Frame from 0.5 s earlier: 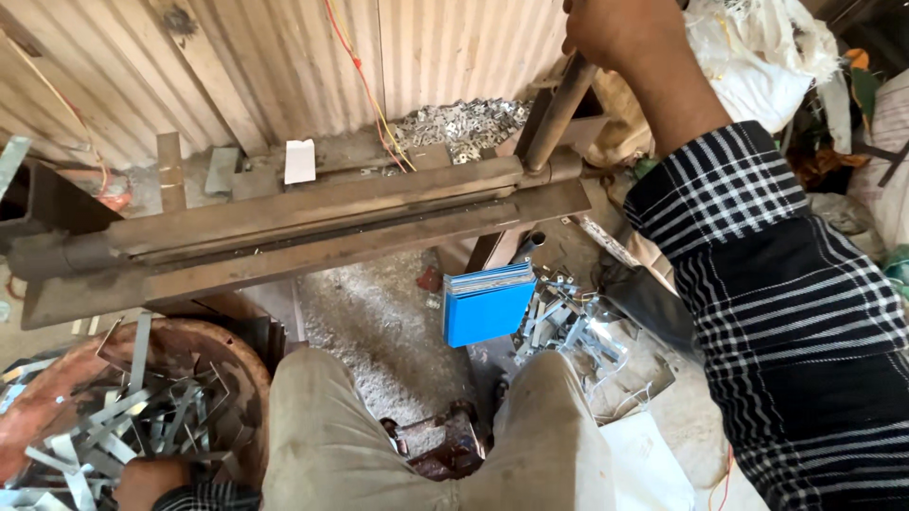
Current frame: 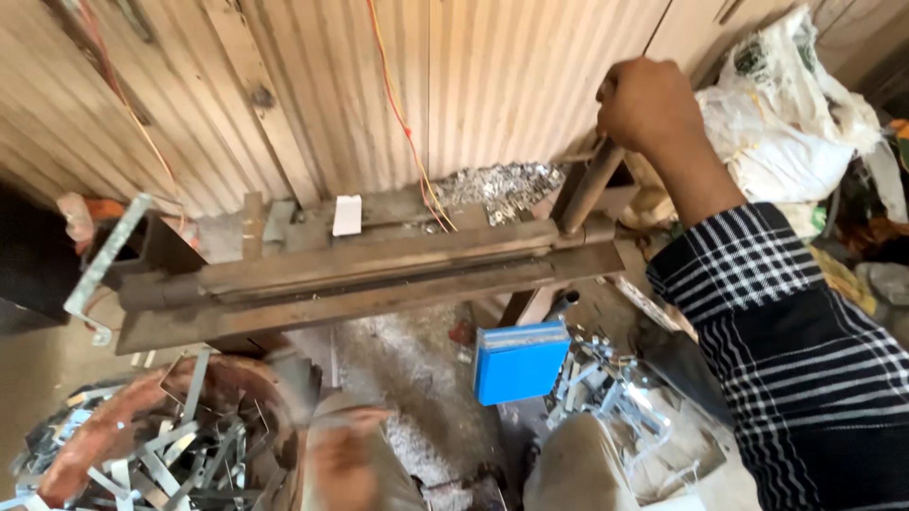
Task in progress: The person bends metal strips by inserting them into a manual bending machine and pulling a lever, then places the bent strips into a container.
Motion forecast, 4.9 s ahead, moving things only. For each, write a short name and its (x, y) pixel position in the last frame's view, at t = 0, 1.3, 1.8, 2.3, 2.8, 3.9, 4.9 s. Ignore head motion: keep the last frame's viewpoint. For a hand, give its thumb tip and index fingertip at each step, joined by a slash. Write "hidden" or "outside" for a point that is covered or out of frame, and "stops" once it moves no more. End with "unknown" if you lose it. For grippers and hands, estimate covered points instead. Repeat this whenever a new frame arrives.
bending machine lever handle: (594, 182) (621, 191) (593, 308) (587, 190) (589, 186) (625, 231) (588, 196)
galvanized metal strip: (345, 417) (539, 278) (540, 292) (560, 266) (559, 291) (533, 280) (592, 346)
left hand: (361, 415)/(374, 409) (523, 307)/(533, 302) (557, 360)/(568, 346) (595, 351)/(606, 345) (553, 325)/(565, 323) (531, 301)/(535, 297) (589, 387)/(579, 383)
right hand: (602, 95)/(609, 95) (625, 168)/(619, 153) (634, 366)/(618, 344) (603, 121)/(600, 122) (607, 103)/(602, 106) (641, 222)/(635, 223) (603, 126)/(600, 124)

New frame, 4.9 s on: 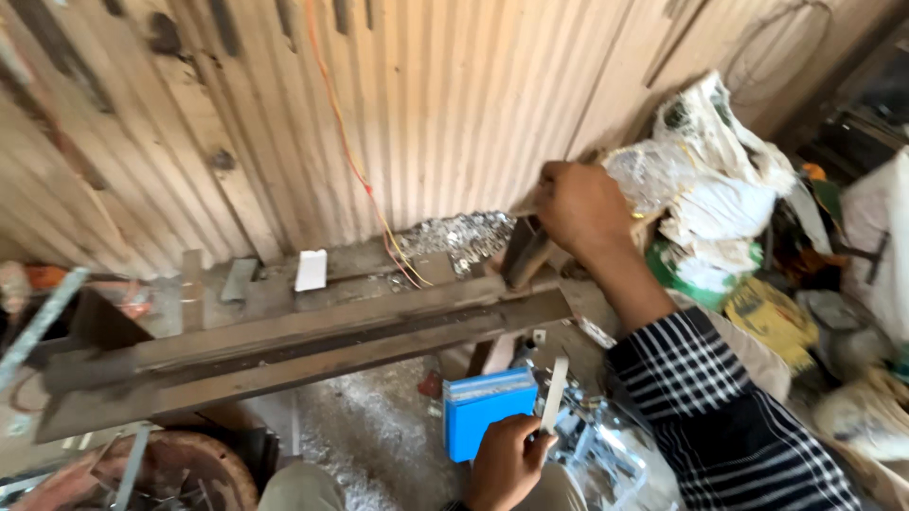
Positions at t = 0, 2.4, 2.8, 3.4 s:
galvanized metal strip: hidden (96, 493) (211, 468) (497, 334)
left hand: (553, 438)/(544, 434) (136, 505)/(136, 508) (245, 504)/(251, 481) (496, 368)/(506, 364)

